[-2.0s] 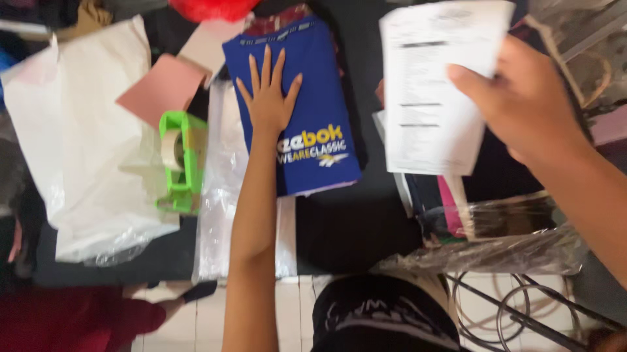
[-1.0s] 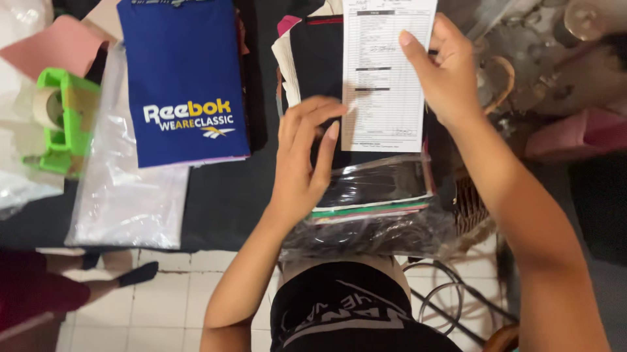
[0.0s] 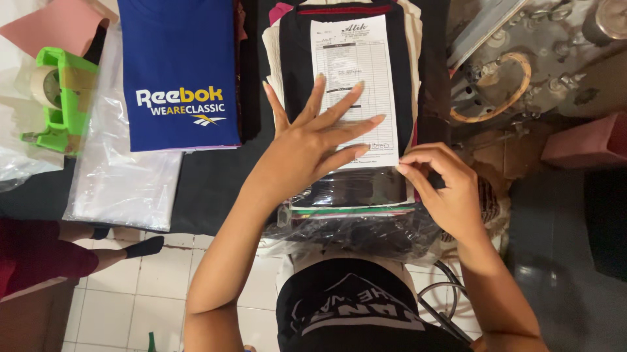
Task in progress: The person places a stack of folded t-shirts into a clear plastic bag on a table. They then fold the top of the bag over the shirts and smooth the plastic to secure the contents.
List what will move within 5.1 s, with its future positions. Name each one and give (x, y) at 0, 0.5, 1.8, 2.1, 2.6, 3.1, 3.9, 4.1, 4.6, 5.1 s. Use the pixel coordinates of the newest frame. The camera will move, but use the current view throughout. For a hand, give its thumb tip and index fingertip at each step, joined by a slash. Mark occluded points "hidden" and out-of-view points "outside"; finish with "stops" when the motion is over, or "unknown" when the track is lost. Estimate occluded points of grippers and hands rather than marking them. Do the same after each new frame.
left hand: (366, 158)/(379, 124) (359, 166)/(375, 151) (356, 171)/(367, 157) (350, 173)/(372, 163) (336, 180)/(368, 167) (332, 181)/(369, 165) (332, 183)/(376, 143) (323, 188)/(346, 153) (336, 188)/(334, 176) (332, 168)/(326, 166)
right hand: (402, 168)/(406, 157) (398, 174)/(399, 162) (403, 153)/(404, 149) (409, 158)/(410, 155) (386, 178)/(393, 160) (378, 177)/(374, 171) (365, 167)/(366, 161) (368, 166)/(367, 160) (372, 161)/(370, 158) (416, 175)/(415, 165)

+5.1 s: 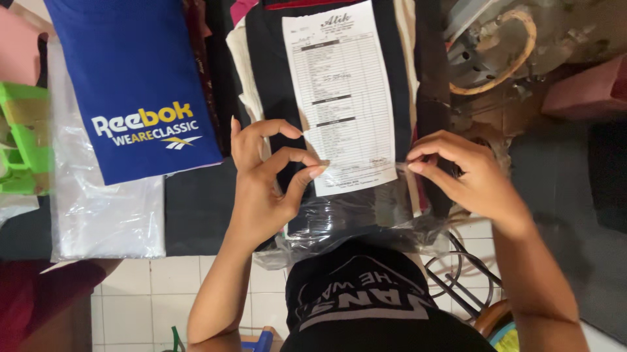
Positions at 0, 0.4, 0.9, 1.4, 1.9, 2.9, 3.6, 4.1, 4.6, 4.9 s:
clear plastic bag: (355, 215) (359, 209) (363, 207) (362, 209) (360, 204) (346, 228) (343, 210) (350, 216) (348, 213) (357, 209)
left hand: (320, 172)/(313, 170) (314, 158)/(308, 156) (312, 152)/(305, 152) (313, 152)/(307, 152) (307, 154)/(303, 153) (251, 190)/(252, 185) (299, 191)/(301, 181) (308, 193)/(309, 188) (294, 180)/(295, 180) (285, 180)/(287, 175)
right hand: (414, 167)/(412, 156) (406, 138)/(413, 134) (421, 163)/(421, 153) (417, 166)/(416, 157) (411, 146)/(415, 141) (297, 209)/(288, 195) (293, 182)/(287, 170) (298, 185)/(295, 179) (303, 164)/(293, 162) (288, 169)/(265, 162)

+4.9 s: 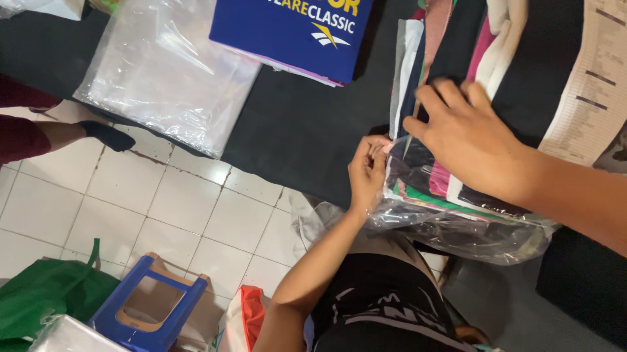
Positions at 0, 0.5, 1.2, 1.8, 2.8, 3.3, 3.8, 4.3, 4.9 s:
clear plastic bag: (458, 205) (458, 197) (466, 210) (509, 210) (514, 196) (540, 199) (460, 187) (479, 196) (487, 194)
left hand: (385, 147)/(389, 143) (393, 128)/(391, 124) (397, 135)/(398, 128) (517, 156)/(531, 141) (526, 101)/(527, 96) (539, 97)/(537, 92) outside (558, 165)/(557, 153) (584, 148)/(579, 139)
right hand: (437, 138)/(414, 121) (443, 118)/(428, 92) (456, 133)/(458, 112) (569, 182)/(580, 171) (604, 152)/(602, 146) (567, 164)/(568, 164) (558, 174)/(558, 166) (523, 176)/(530, 163) (517, 174)/(515, 166)

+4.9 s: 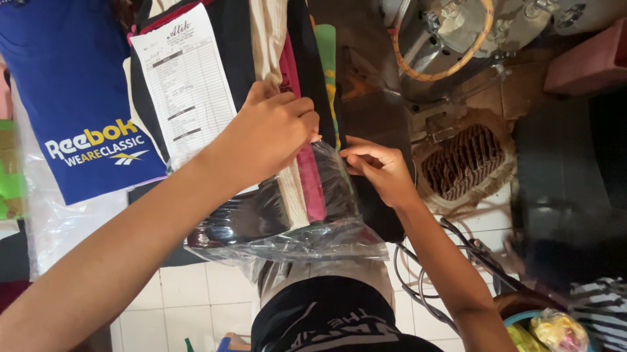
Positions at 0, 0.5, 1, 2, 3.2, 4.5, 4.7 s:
clear plastic bag: (284, 210) (285, 207) (284, 209) (266, 215) (265, 219) (296, 208) (311, 202)
stack of folded multicolored t-shirts: (240, 117) (240, 117) (240, 117) (240, 117) (240, 117) (246, 125) (266, 114)
left hand: (312, 136)/(301, 132) (296, 131)/(303, 122) (300, 129)/(311, 116) (173, 197)/(179, 187) (241, 183)/(239, 184) (246, 163)/(254, 147) (252, 156)/(262, 144)
right hand: (350, 158)/(345, 152) (348, 154)/(348, 152) (345, 129)/(347, 128) (221, 166)/(210, 156) (194, 182)/(173, 173) (214, 172)/(204, 160) (232, 179)/(232, 167)

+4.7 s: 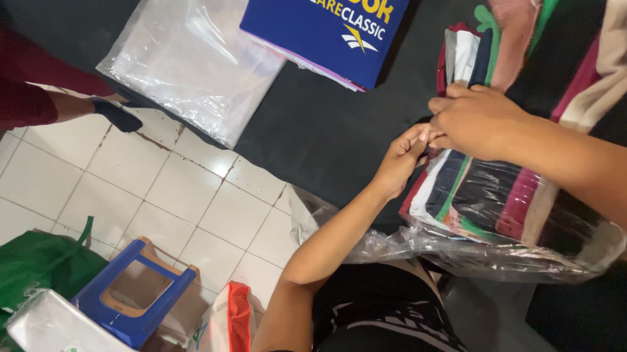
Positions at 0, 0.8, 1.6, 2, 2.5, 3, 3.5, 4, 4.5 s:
clear plastic bag: (495, 217) (512, 224) (516, 224) (516, 225) (514, 221) (467, 208) (522, 223) (513, 226) (528, 222)
stack of folded multicolored t-shirts: (539, 127) (549, 134) (552, 135) (557, 137) (550, 139) (529, 132) stops
left hand: (426, 134)/(438, 129) (440, 139)/(452, 127) (438, 151)/(446, 144) (443, 160)/(445, 150) (444, 132)/(445, 132) (407, 127)/(416, 114) (512, 145)/(523, 133) (532, 143)/(528, 138) (548, 143)/(546, 135)
right hand: (438, 150)/(434, 137) (453, 160)/(454, 142) (453, 149)/(451, 133) (457, 153)/(460, 144) (460, 131)/(458, 120) (505, 107)/(506, 90) outside (591, 188)/(597, 187) (607, 183)/(608, 178)

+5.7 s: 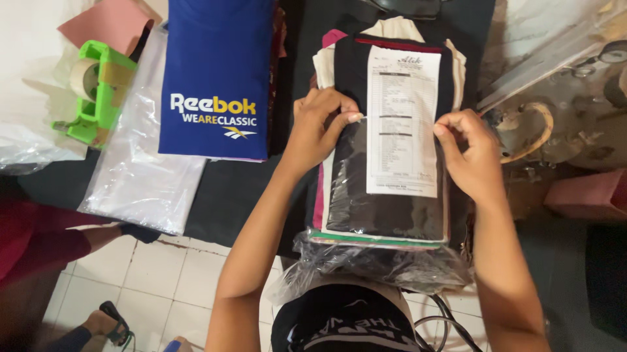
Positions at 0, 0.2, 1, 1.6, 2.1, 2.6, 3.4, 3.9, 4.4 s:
clear plastic bag: (382, 203) (374, 209) (362, 218) (374, 230) (377, 217) (385, 217) (382, 213) (372, 217) (374, 214)
stack of folded multicolored t-shirts: (384, 135) (384, 135) (384, 135) (384, 135) (384, 135) (384, 135) (374, 142) (371, 143) (377, 143)
left hand: (357, 114)/(352, 114) (311, 122)/(311, 120) (313, 172)/(314, 169) (317, 160)/(317, 156) (397, 157)/(407, 146) (438, 166)/(426, 152) (423, 152)/(407, 143) (407, 164)/(408, 152) (419, 156)/(415, 143)
right hand: (436, 126)/(440, 124) (411, 129)/(420, 117) (319, 155)/(320, 143) (311, 150)/(309, 129) (447, 162)/(445, 154) (434, 161)/(438, 161) (430, 196)/(437, 178) (415, 204)/(418, 197) (419, 181)/(416, 182)

